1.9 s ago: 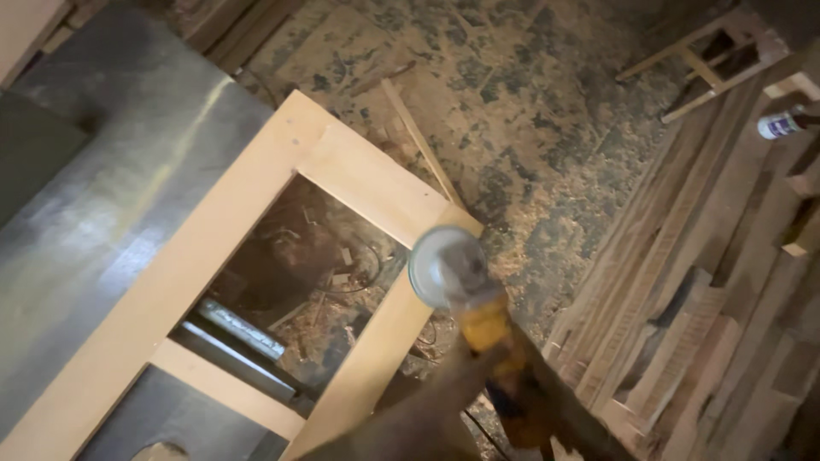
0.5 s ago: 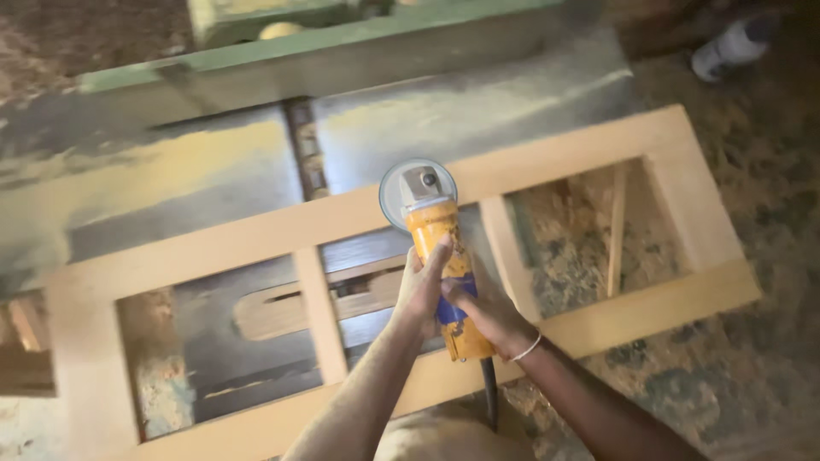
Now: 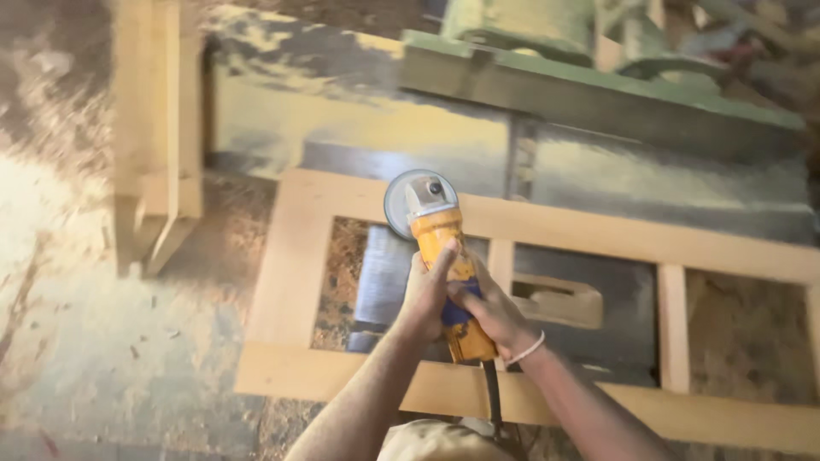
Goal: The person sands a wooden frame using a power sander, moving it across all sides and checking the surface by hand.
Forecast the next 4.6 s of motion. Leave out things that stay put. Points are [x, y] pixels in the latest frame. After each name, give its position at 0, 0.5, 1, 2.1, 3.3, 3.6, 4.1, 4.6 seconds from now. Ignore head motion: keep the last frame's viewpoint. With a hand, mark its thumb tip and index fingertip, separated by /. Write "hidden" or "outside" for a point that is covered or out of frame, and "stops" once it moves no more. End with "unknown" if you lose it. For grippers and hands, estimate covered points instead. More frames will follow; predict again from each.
yellow and blue power sander: [443, 254] [328, 267] [345, 364] [554, 300] [555, 323] [559, 440] outside [644, 446]
left hand: [453, 242]/[458, 243] [324, 260]/[335, 251] [345, 363]/[363, 348] [467, 422]/[429, 359] [580, 329]/[569, 316] [593, 456]/[571, 431] [533, 380]/[477, 308] outside/[524, 440]
right hand: [451, 287]/[453, 248] [343, 300]/[344, 256] [372, 408]/[371, 340] [573, 335]/[573, 292] [584, 361]/[575, 314] outside/[585, 409] outside/[701, 439] outside/[642, 425]

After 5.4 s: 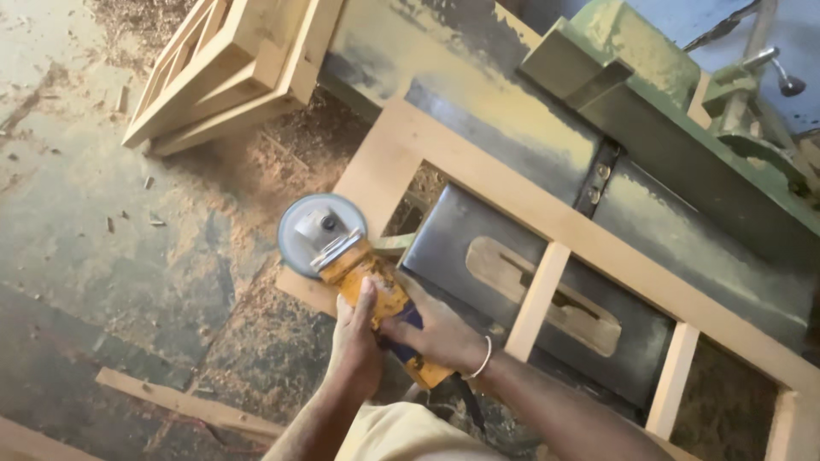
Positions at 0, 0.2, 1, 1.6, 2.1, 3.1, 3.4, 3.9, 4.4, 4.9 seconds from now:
yellow and blue power sander: [368, 288] [412, 229] [392, 288] [477, 209] [568, 295] [625, 322] [578, 283] [535, 348] [528, 425] outside
left hand: [364, 284]/[372, 274] [406, 248]/[404, 245] [420, 304]/[415, 294] [490, 199]/[492, 198] [584, 295]/[569, 290] [517, 349]/[503, 264] [538, 420]/[500, 341] [562, 357]/[532, 341] [556, 435]/[523, 417] [539, 343]/[524, 266]
right hand: [380, 326]/[391, 267] [423, 262]/[431, 225] [415, 317]/[427, 267] [485, 237]/[487, 209] [579, 325]/[577, 295] [634, 351]/[623, 319] [590, 312]/[582, 278] [550, 395]/[554, 347] outside/[548, 412] outside

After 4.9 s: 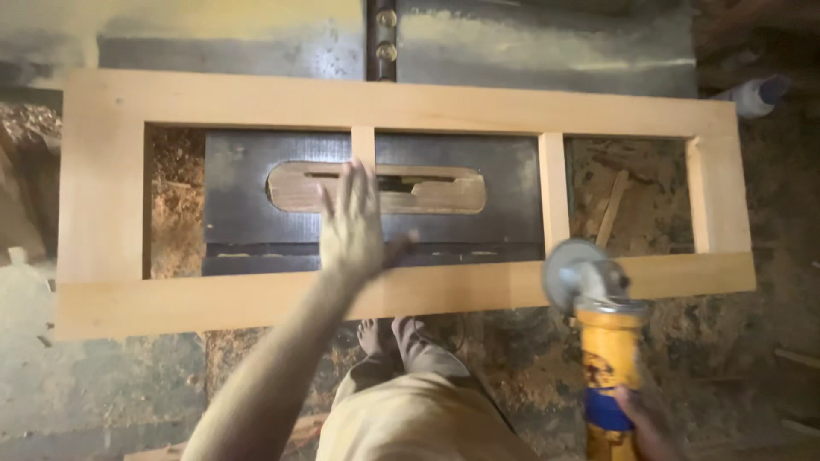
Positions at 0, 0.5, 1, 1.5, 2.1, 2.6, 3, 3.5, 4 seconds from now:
yellow and blue power sander: [610, 352] [612, 352] [503, 350] [523, 361] [569, 259] [574, 233] [580, 345] [653, 361] [688, 287]
left hand: [418, 238]/[366, 169] [402, 276]/[362, 184] [456, 416]/[433, 377] [537, 375]/[522, 361] [591, 262]/[557, 244] [599, 228]/[565, 215] [620, 342]/[593, 333] [560, 307]/[528, 232] [505, 353]/[499, 295]
right hand: [619, 384]/[599, 369] [620, 379]/[612, 351] [523, 391]/[531, 344] [554, 409]/[540, 359] [601, 297]/[585, 254] [605, 266]/[580, 226] [601, 387]/[594, 333] [672, 397]/[667, 372] [702, 316]/[678, 304]

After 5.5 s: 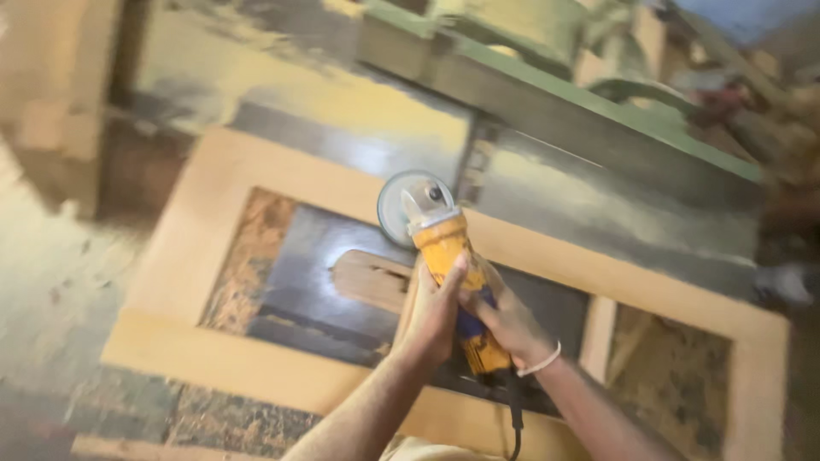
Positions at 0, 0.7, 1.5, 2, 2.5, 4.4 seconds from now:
yellow and blue power sander: [451, 262] [277, 195] [600, 339] [698, 385] [756, 412] outside
left hand: [460, 260]/[450, 250] [279, 188]/[290, 181] [624, 347]/[604, 330] [734, 393]/[689, 371] [624, 383]/[604, 301] outside
right hand: [460, 291]/[463, 255] [297, 219]/[306, 191] [619, 381]/[609, 335] [714, 424]/[704, 390] [772, 442]/[742, 419] outside

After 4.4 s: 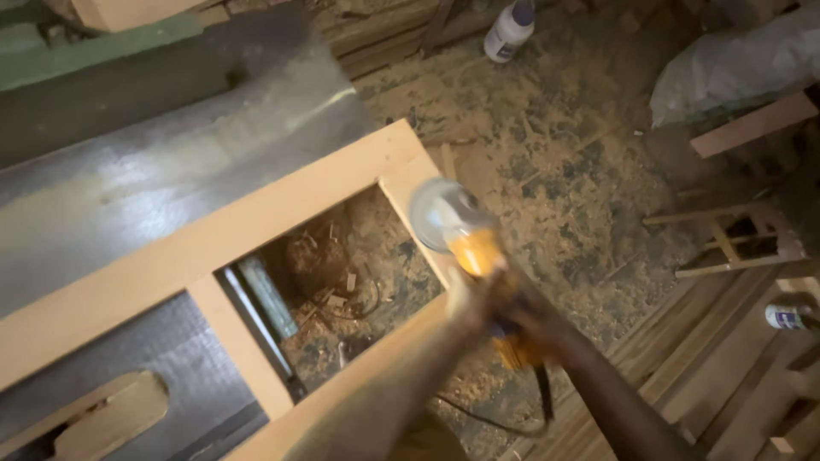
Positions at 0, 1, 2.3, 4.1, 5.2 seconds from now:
yellow and blue power sander: [482, 262] [511, 375] outside [621, 358] [34, 432]
wooden frame with two crossbars: [122, 410] [122, 410] [122, 410] [90, 321] outside
left hand: [486, 261]/[480, 248] [532, 383]/[522, 363] outside [42, 228]/outside outside/[101, 433]
right hand: [504, 295]/[505, 268] [525, 425]/[518, 381] outside [585, 404]/[581, 388] outside/[75, 393]

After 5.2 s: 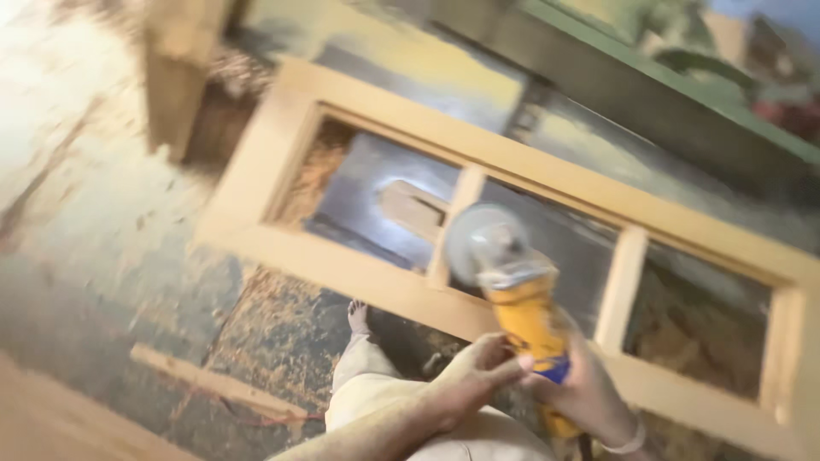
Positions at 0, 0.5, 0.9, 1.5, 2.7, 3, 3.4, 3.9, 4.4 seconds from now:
yellow and blue power sander: [525, 318] [328, 274] [368, 165] [337, 244] [343, 256] [322, 311] [457, 378] outside outside
left hand: [534, 369]/[534, 349] [342, 277]/[346, 267] [369, 150]/[381, 151] [342, 243]/[348, 237] [361, 341]/[336, 300] [327, 316]/[338, 301] [478, 393]/[467, 372] outside outside
right hand: [523, 377]/[539, 318] [352, 317]/[347, 241] [386, 193]/[401, 151] [350, 279]/[362, 218] [343, 289]/[366, 235] [332, 351]/[348, 283] [459, 428]/[483, 355] outside outside

